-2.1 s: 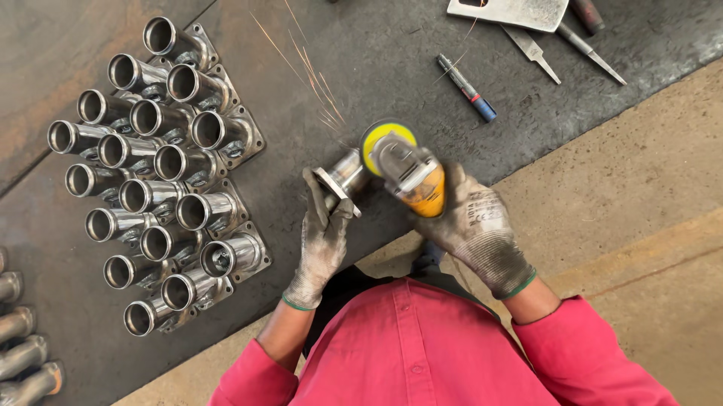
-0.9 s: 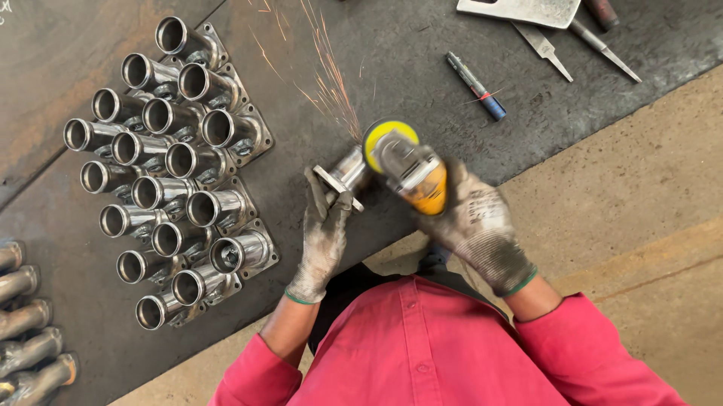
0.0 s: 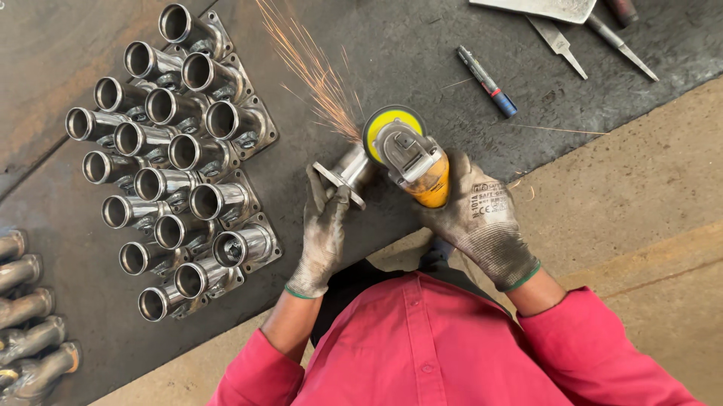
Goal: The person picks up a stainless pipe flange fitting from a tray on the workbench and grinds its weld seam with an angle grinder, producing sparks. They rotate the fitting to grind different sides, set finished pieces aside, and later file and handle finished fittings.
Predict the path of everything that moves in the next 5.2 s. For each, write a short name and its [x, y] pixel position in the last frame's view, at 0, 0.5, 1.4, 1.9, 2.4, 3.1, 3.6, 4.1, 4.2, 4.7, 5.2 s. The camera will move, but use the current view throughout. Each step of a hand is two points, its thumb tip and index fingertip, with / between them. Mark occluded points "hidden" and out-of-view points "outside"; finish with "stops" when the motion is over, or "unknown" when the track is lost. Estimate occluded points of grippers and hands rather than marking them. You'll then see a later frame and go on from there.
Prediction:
stainless flanged pipe fitting: [349, 174] [340, 179] [343, 188] [350, 195] [356, 184] [343, 185] [339, 185] [340, 181] [339, 181] [330, 187] [327, 187]
yellow angle grinder: [417, 165] [400, 174] [397, 198] [406, 207] [418, 197] [399, 199] [399, 200] [410, 185] [405, 192] [388, 211] [389, 213]
left hand: [343, 191]/[310, 163] [335, 196]/[302, 172] [337, 205]/[328, 177] [345, 216]/[352, 197] [342, 189]/[343, 178] [325, 185]/[330, 172] [318, 183]/[324, 175] [316, 179]/[321, 173] [309, 181]/[310, 171] [306, 188]/[317, 186] [300, 180]/[316, 180]
right hand: [417, 206]/[445, 157] [407, 214]/[430, 168] [401, 243]/[427, 181] [407, 244]/[430, 197] [414, 237]/[439, 182] [401, 240]/[428, 191] [393, 239]/[416, 179] [403, 230]/[437, 187] [395, 234]/[420, 184] [384, 251]/[409, 195] [382, 255]/[405, 194]

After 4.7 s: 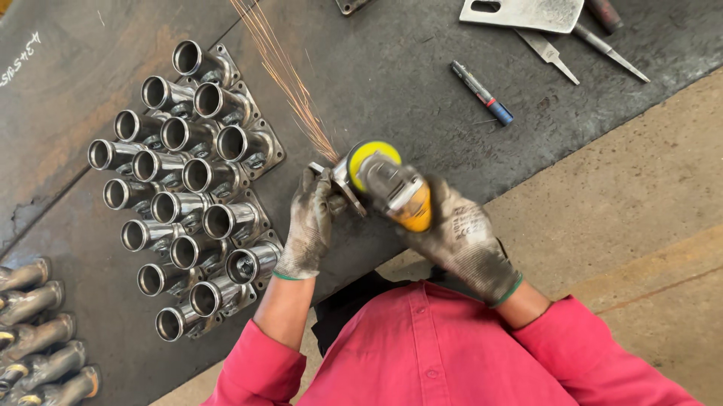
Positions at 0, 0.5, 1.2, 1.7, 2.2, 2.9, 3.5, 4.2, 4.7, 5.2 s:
stainless flanged pipe fitting: [343, 178] [342, 176] [322, 175] [319, 169] [305, 171] [297, 181] [312, 177] stops
yellow angle grinder: [401, 192] [402, 192] [377, 183] [372, 175] [353, 173] [341, 193] [371, 181] [365, 196] [368, 192] [354, 208]
left hand: [322, 179]/[331, 178] [316, 169]/[331, 170] [297, 165]/[308, 168] [297, 164]/[311, 165] [271, 165]/[285, 167] [271, 172]/[284, 169] [275, 174]/[289, 175] [274, 170]/[296, 170] [272, 173]/[293, 173] [271, 170]/[290, 170]
right hand: [400, 230]/[420, 175] [398, 233]/[416, 173] [375, 221]/[394, 168] [370, 214]/[391, 157] [344, 210]/[369, 165] [340, 232]/[357, 181] [364, 219]/[394, 178] [365, 235]/[386, 189] [362, 231]/[392, 183] [350, 241]/[371, 196]

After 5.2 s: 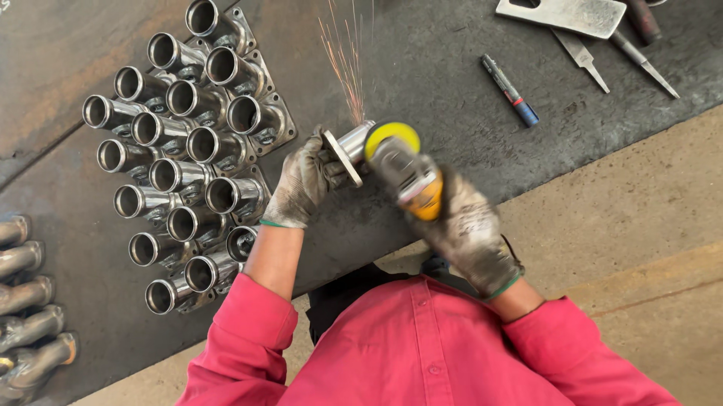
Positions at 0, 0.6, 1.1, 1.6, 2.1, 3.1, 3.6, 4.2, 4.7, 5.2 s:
yellow angle grinder: [413, 180] [412, 180] [422, 172] [415, 175] [405, 181] [426, 166] [413, 179] [416, 175] [468, 194] [463, 191]
left hand: [317, 136]/[334, 138] [312, 133]/[331, 137] [309, 139]/[328, 140] [312, 138]/[331, 142] [317, 137]/[337, 143] [313, 138]/[334, 144] [307, 138]/[328, 145] [297, 137]/[321, 143] [332, 168]/[311, 140] [323, 131]/[321, 118]
right hand: [405, 213]/[434, 169] [407, 215]/[434, 170] [414, 203]/[446, 159] [406, 209]/[438, 166] [404, 217]/[434, 171] [417, 199]/[450, 159] [405, 216]/[437, 164] [406, 209]/[440, 162] [438, 228]/[480, 180] [437, 221]/[468, 174]

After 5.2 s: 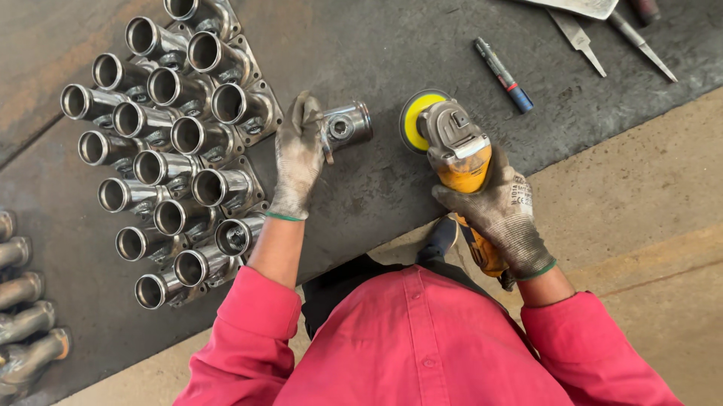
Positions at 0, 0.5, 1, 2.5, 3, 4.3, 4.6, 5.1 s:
stainless flanged pipe fitting: [342, 126] [302, 120] [270, 134] [308, 124] [306, 120] [306, 121] [322, 135] [319, 141]
yellow angle grinder: [462, 161] [435, 141] [437, 148] [364, 147] [372, 178] [439, 144] [427, 119] [410, 116]
left hand: [315, 103]/[313, 92] [257, 98]/[247, 79] [292, 167]/[232, 129] [304, 170]/[290, 144] [300, 161]/[286, 137] [286, 120]/[295, 124] [321, 165]/[319, 151] [323, 171]/[316, 157]
right hand: [436, 194]/[466, 144] [438, 138]/[415, 118] [457, 142]/[414, 123] [349, 186]/[358, 130] [353, 216]/[362, 156] [415, 181]/[437, 122] [411, 165]/[437, 94] [406, 167]/[431, 101]

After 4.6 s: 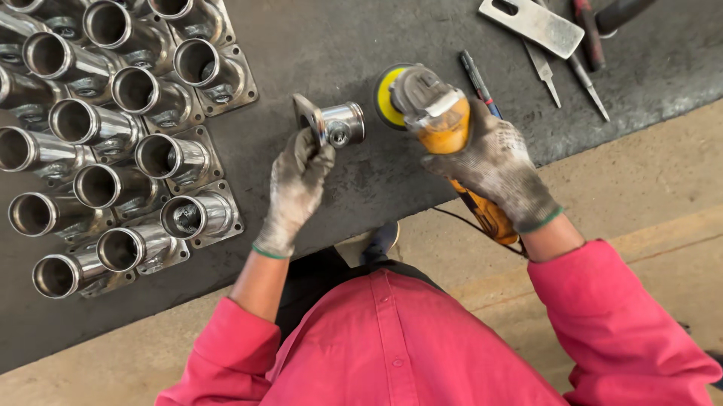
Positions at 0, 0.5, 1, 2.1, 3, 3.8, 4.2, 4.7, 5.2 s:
stainless flanged pipe fitting: [332, 124] [332, 129] [329, 122] [328, 124] [327, 114] [324, 128] [325, 125] [323, 117] [322, 99]
yellow angle grinder: [443, 124] [426, 119] [421, 126] [425, 132] [404, 163] [430, 141] [411, 121] [409, 133] [400, 181]
left hand: [327, 154]/[326, 140] [333, 159]/[327, 144] [326, 144]/[320, 138] [330, 133]/[320, 138] [320, 104]/[308, 117] [329, 157]/[309, 139] [330, 152]/[308, 135] [325, 135]/[305, 126] [324, 121]/[309, 82]
right hand: [424, 164]/[452, 104] [418, 165]/[446, 109] [418, 172]/[447, 118] [412, 175]/[443, 123] [405, 202]/[430, 153] [419, 186]/[454, 129] [405, 169]/[438, 114] [409, 180]/[440, 132] [396, 219]/[420, 167]

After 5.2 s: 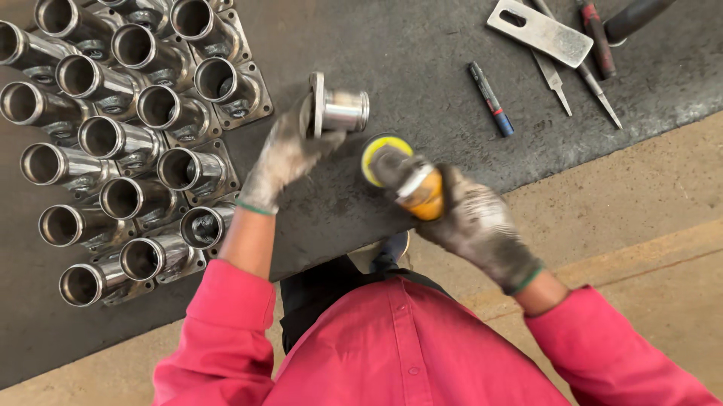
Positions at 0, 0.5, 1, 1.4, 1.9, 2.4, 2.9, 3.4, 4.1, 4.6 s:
stainless flanged pipe fitting: [338, 109] [340, 130] [337, 125] [342, 109] [348, 140] [350, 140] [346, 134] [347, 134] [351, 144] [353, 146]
yellow angle grinder: [413, 186] [440, 138] [420, 122] [413, 173] [458, 156] [435, 136] [428, 163] [442, 157] [457, 185] [438, 185]
left hand: [339, 130]/[325, 93] [348, 160]/[326, 133] [345, 150]/[321, 136] [348, 123]/[332, 119] [340, 142]/[337, 146] [346, 147]/[338, 157] [338, 132]/[331, 149] [340, 129]/[334, 144] [345, 156]/[338, 150] [344, 154]/[344, 162]
right hand: [410, 223]/[432, 172] [432, 188]/[465, 134] [414, 165]/[444, 115] [411, 202]/[436, 148] [448, 201]/[477, 146] [425, 183]/[456, 132] [426, 205]/[449, 146] [431, 200]/[451, 145] [446, 221]/[459, 168] [426, 227]/[437, 171]

